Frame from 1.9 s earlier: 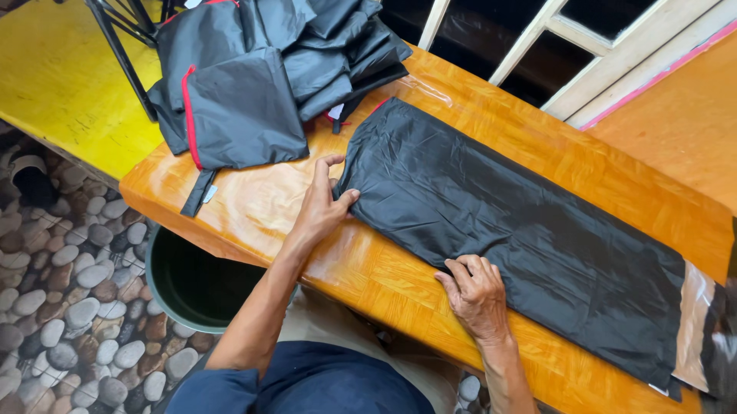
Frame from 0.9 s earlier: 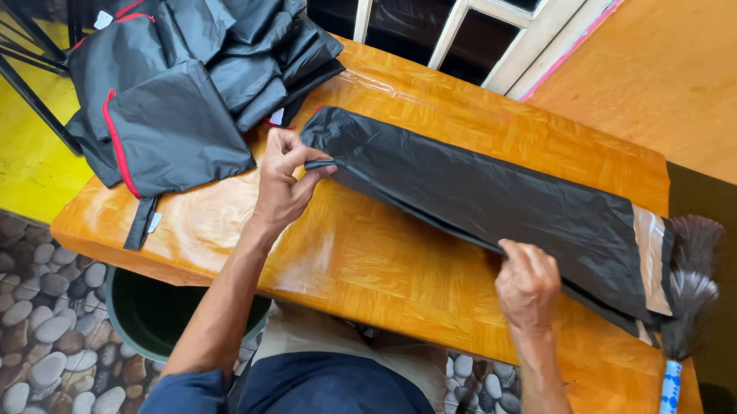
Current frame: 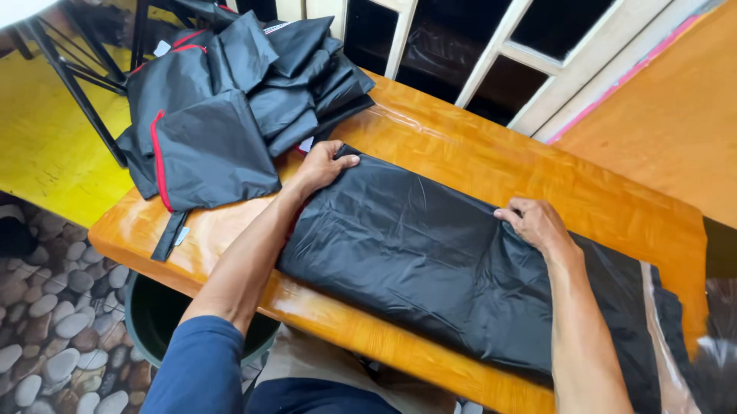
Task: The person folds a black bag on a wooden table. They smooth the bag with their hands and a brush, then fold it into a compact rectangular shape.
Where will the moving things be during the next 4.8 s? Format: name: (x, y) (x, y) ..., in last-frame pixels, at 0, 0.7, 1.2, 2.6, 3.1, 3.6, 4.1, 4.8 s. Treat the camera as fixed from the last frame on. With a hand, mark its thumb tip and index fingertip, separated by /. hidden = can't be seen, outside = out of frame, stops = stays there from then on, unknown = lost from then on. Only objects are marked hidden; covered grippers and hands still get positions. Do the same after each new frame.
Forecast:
left hand: (361, 161)/(353, 163) (366, 214)/(364, 180) (380, 260)/(368, 224) (320, 189)/(323, 190) (313, 188)/(308, 174) (285, 192)/(285, 179) (419, 263)/(412, 222) (422, 259)/(412, 219)
right hand: (497, 213)/(508, 221) (420, 175)/(437, 190) (422, 176)/(439, 189) (425, 174)/(441, 189) (422, 173)/(439, 188) (423, 173)/(439, 188) (428, 175)/(442, 188) (510, 210)/(520, 219)

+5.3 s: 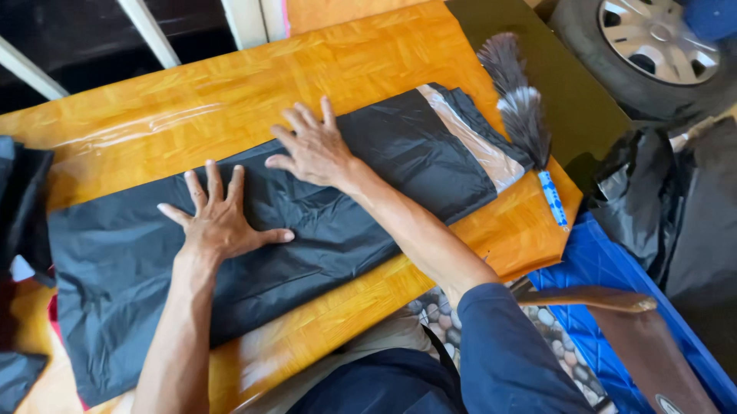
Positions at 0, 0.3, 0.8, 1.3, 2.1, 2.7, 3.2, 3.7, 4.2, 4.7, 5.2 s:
left hand: (292, 237)/(239, 169) (248, 170)/(230, 144) (240, 167)/(229, 164) (230, 174)/(226, 157) (233, 182)/(240, 176) stops
right hand: (266, 161)/(273, 129) (274, 162)/(275, 135) (314, 128)/(322, 130) (321, 133)/(324, 130) (339, 225)/(344, 182) (436, 191)/(450, 163) (426, 155)/(451, 125) (421, 159)/(425, 156) (450, 129)/(457, 127) (419, 169)/(420, 164) (454, 140)/(454, 135)

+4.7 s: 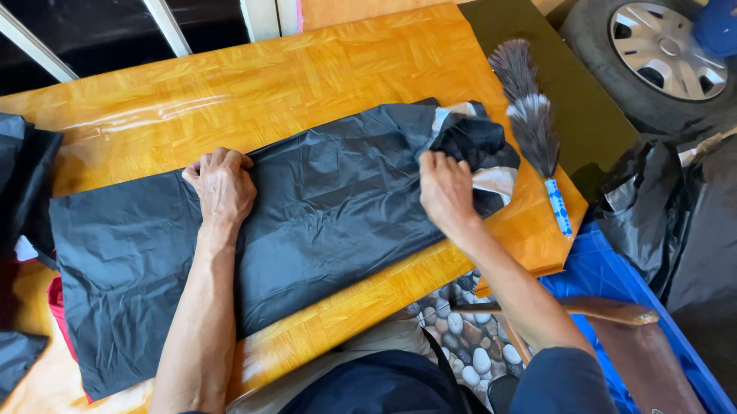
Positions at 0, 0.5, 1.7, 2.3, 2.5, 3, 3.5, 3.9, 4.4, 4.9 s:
right hand: (425, 172)/(427, 167) (462, 145)/(462, 141) (461, 168)/(469, 167) (419, 192)/(439, 206) (469, 149)/(475, 158) (475, 111)/(468, 123) (478, 122)/(471, 133) (503, 161)/(495, 168) (504, 169)/(496, 176) (501, 164)/(492, 172)

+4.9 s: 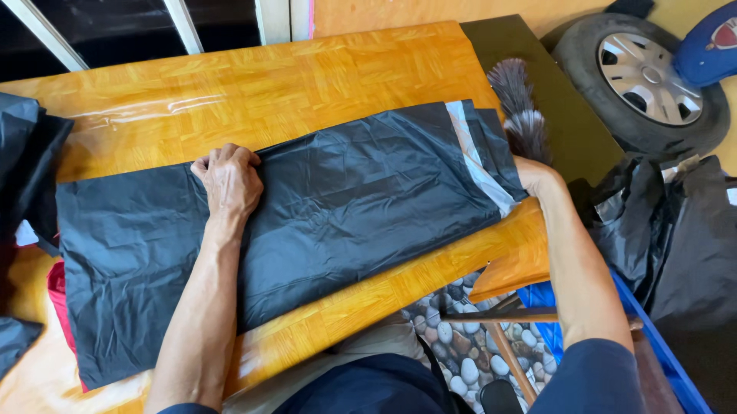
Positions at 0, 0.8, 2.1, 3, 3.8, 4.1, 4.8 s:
right hand: (499, 178)/(490, 184) (494, 164)/(484, 170) (472, 118)/(459, 128) (467, 107)/(468, 120) (514, 189)/(517, 191) (534, 183)/(535, 181) (403, 145)/(410, 121)

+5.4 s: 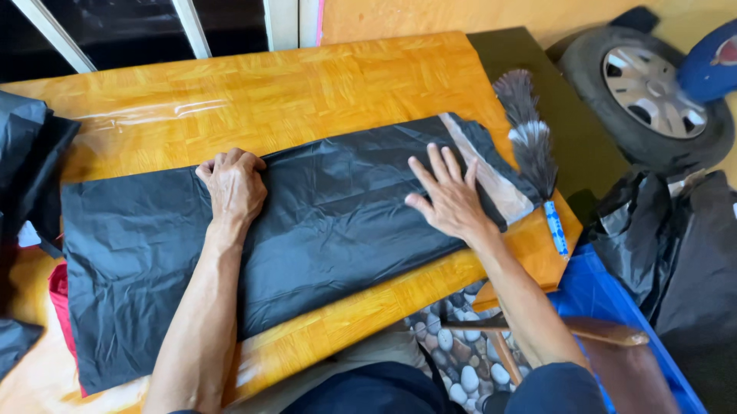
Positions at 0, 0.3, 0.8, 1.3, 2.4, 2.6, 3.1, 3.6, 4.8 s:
long black bag with silver stripe and red trim: (311, 228) (317, 229) (312, 230) (335, 227) (329, 229) (331, 225) (318, 234) (318, 233) (332, 233)
left hand: (253, 172)/(261, 170) (251, 172)/(261, 171) (251, 172)/(260, 170) (255, 172)/(241, 151) (314, 248)/(285, 203) (319, 255)/(293, 214) (319, 252)/(298, 210) (323, 249)/(297, 210) (348, 287)/(324, 244)
right hand: (408, 196)/(413, 160) (396, 206)/(407, 177) (355, 165)/(363, 136) (355, 174)/(364, 146) (359, 171)/(368, 142) (361, 170)/(370, 140) (318, 257)/(324, 206) (459, 216)/(474, 184) (282, 171)/(274, 138)

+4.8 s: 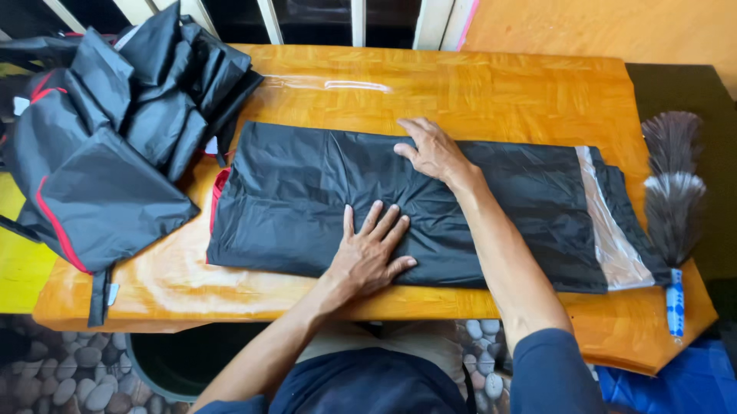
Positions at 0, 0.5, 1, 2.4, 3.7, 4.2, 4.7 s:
left hand: (416, 262)/(407, 220) (419, 291)/(405, 218) (348, 196)/(322, 153) (404, 282)/(398, 219) (422, 226)/(415, 195) (417, 255)/(408, 240) (360, 243)/(395, 255)
right hand: (393, 148)/(395, 119) (400, 154)/(403, 147) (395, 141)/(406, 132) (412, 153)/(411, 140) (415, 156)/(426, 164) (423, 233)/(417, 233) (425, 231)/(423, 239)

